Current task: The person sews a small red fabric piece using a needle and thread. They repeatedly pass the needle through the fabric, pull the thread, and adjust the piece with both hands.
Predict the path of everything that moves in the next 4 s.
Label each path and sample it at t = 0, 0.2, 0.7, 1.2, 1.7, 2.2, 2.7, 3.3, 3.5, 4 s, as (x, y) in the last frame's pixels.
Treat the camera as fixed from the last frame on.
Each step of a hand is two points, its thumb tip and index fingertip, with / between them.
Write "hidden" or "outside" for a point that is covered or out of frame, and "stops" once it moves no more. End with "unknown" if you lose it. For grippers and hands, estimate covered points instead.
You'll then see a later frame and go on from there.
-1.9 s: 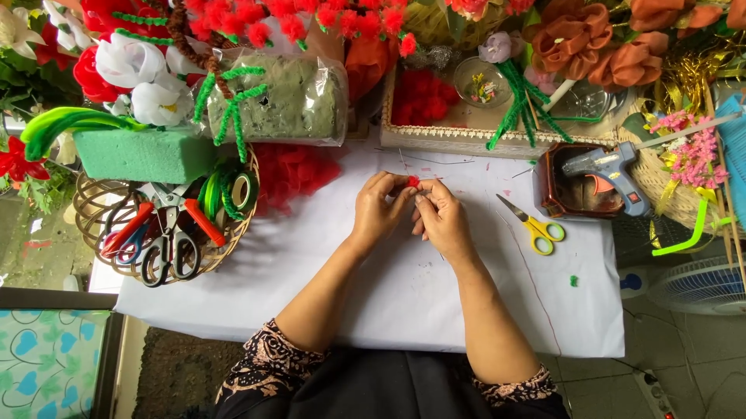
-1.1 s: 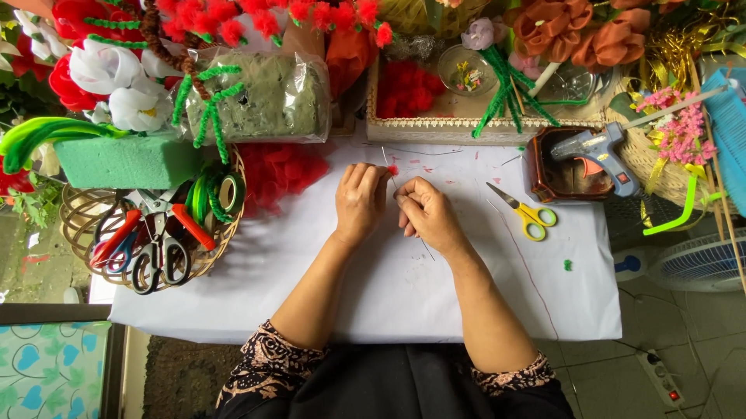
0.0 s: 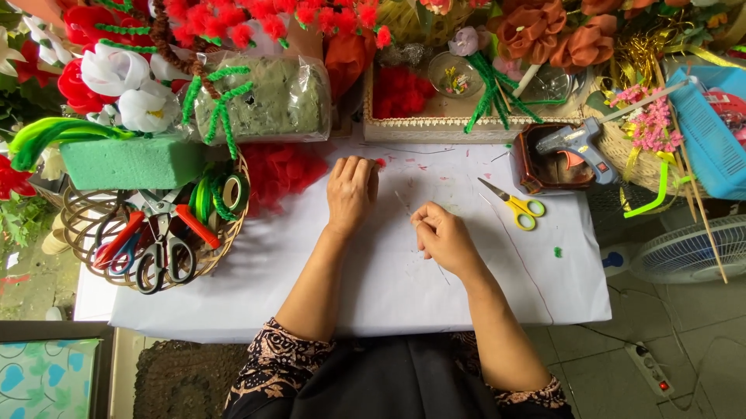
thin dark wire: (420, 233) (432, 199) (426, 202) (426, 202) (426, 202) hidden hidden hidden hidden hidden
long red thread: (520, 258) (520, 258) (520, 258) (539, 296) hidden hidden hidden hidden hidden hidden
left hand: (374, 165)/(372, 171) (370, 162)/(370, 169) (377, 160)/(377, 168) (389, 165)/(391, 174) (387, 163)/(386, 170) (390, 161)/(391, 168) stops
right hand: (421, 226)/(416, 228) (438, 195)/(434, 193) (486, 210)/(494, 205) (488, 202)/(492, 205) (403, 174)/(398, 172) stops

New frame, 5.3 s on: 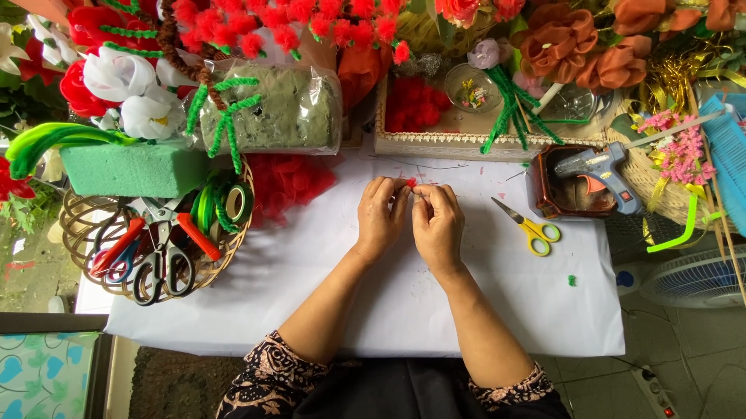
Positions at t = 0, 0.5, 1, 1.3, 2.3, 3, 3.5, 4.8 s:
small red fabric piece: (410, 183) (411, 185) (410, 185) (409, 187) (410, 190) (419, 208) (422, 215) (388, 186)
long red thread: hidden hidden hidden hidden hidden (449, 271) (451, 269) (485, 221)
left hand: (407, 186)/(406, 187) (408, 189)/(406, 189) (409, 187)/(406, 188) (407, 187)/(404, 188) (406, 190)/(405, 192) (416, 206)/(415, 210) (420, 213)/(417, 218) (382, 185)/(385, 193)
right hand: (421, 198)/(414, 192) (420, 198)/(416, 182) (418, 196)/(414, 180) (417, 197)/(412, 183) (411, 194)/(413, 187) (427, 193)/(426, 192) (433, 190)/(434, 192) outside/(741, 330)

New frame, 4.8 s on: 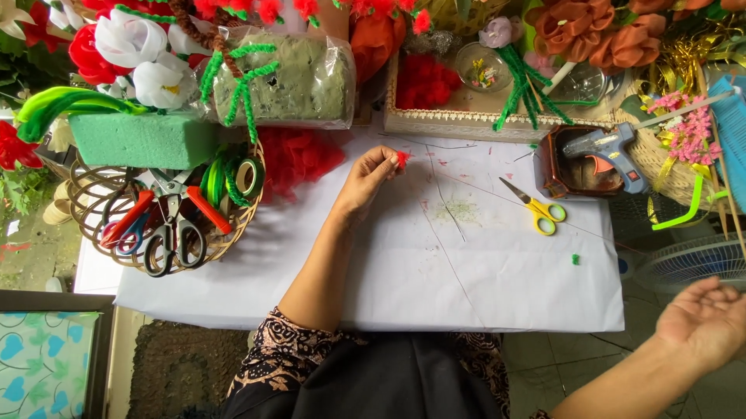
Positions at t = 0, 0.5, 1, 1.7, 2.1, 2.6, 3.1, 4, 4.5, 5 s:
long red thread: (495, 196) (426, 244) (498, 231) (491, 222) (558, 238) (570, 226) (567, 237) (554, 237) (518, 217) (518, 214)
sewing needle: hidden hidden hidden hidden hidden hidden hidden (462, 169) (421, 161) (423, 161)
left hand: (396, 157)/(398, 166) (385, 152)/(387, 158) (411, 163)/(412, 170) (400, 156)/(403, 164) (392, 153)/(392, 160) (387, 151)/(388, 155) (387, 151)/(387, 155) (402, 155)/(404, 159) (407, 153)/(408, 160) (410, 156)/(412, 161)
right hand: outside/(739, 302) outside/(742, 347) (437, 194)/(439, 180) (546, 195)/(547, 197) (728, 260)/(710, 281) unknown

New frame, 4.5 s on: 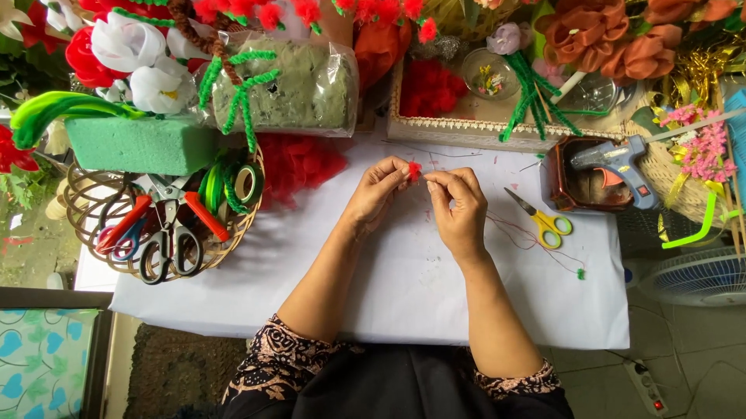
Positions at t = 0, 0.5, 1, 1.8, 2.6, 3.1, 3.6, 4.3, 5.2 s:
sewing needle: (423, 176) (425, 176) (424, 175) (424, 177) (425, 179) (427, 177) (429, 179) (444, 180) (433, 182)
left hand: (409, 166)/(410, 172) (412, 168)/(413, 173) (413, 170)/(414, 175) (413, 171)/(413, 176) (418, 175)/(415, 182) (419, 172)/(420, 179) (421, 176)/(420, 182) (408, 170)/(409, 177) (413, 175)/(413, 182)
right hand: (433, 179)/(427, 178) (433, 178)/(428, 178) (431, 178)/(427, 178) (428, 177)/(426, 181) (427, 178)/(428, 182) (432, 182)/(439, 168) (430, 178)/(435, 171) (450, 179)/(443, 176) (438, 183)/(439, 187)

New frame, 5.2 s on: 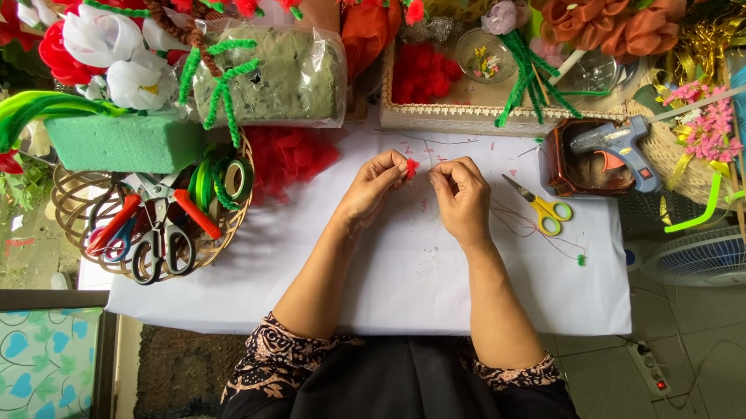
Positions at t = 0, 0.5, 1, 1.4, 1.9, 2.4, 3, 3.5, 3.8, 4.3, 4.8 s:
small red fabric piece: (411, 169) (404, 159) (410, 166) (414, 166) (414, 167) (413, 168) (417, 169) (418, 170) (417, 170) (393, 156) (374, 149)
long red thread: (521, 222) (523, 224) (523, 223) (524, 223) (524, 222) (522, 222) (522, 222) (522, 221) (522, 222) (527, 232) (403, 248)
sewing needle: (428, 171) (441, 157) (425, 171) (425, 170) (423, 170) (422, 172) (423, 171) (424, 172) (428, 173) (446, 163) hidden
left hand: (407, 165)/(407, 171) (399, 160)/(401, 165) (407, 162)/(409, 167) (412, 164)/(413, 169) (413, 164)/(413, 169) (414, 165)/(413, 169) (416, 167)/(415, 172) (416, 167)/(416, 173) (418, 167)/(418, 172) (389, 153)/(390, 158) (370, 148)/(369, 154)
right hand: (433, 171)/(434, 176) (456, 162)/(445, 160) (438, 169)/(433, 171) (434, 172)/(429, 172) (432, 171)/(427, 173) (428, 173)/(427, 175) (427, 172)/(428, 175) (424, 174)/(430, 173) (430, 173)/(435, 171) (450, 171)/(451, 165) (420, 302)/(407, 266)

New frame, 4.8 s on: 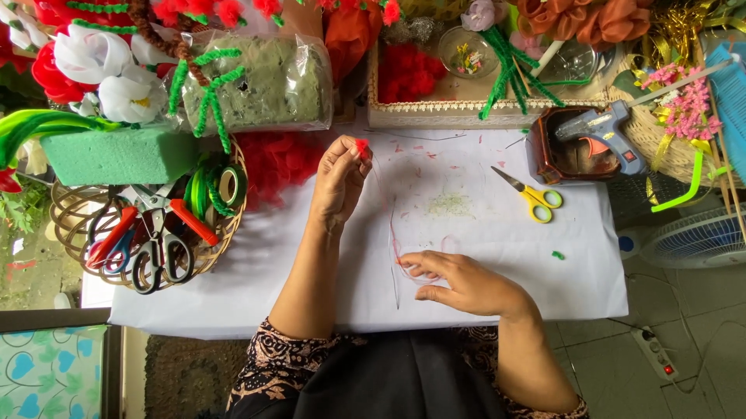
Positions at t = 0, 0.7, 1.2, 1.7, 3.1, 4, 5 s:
small red fabric piece: (362, 148) (370, 148) (373, 150) (383, 153) hidden (390, 156) (395, 159)
thin dark wire: (393, 265) (380, 276) (381, 298) (467, 185) (445, 150) stops
long red thread: (396, 242) (421, 237) (422, 239) (421, 245) (421, 258) (458, 262) (437, 234)
sewing needle: hidden hidden hidden hidden (394, 167) hidden (436, 165)
left hand: (358, 147)/(358, 153) (365, 148)/(367, 152) (369, 150)/(367, 155) (379, 152)/(380, 157) (401, 168)/(399, 169) (391, 159)/(390, 160) (396, 158)/(395, 163)
right hand: (416, 294)/(401, 260) (376, 286)/(385, 281) (384, 296)/(393, 303) (482, 193)/(479, 190) (400, 161)/(399, 168) unknown

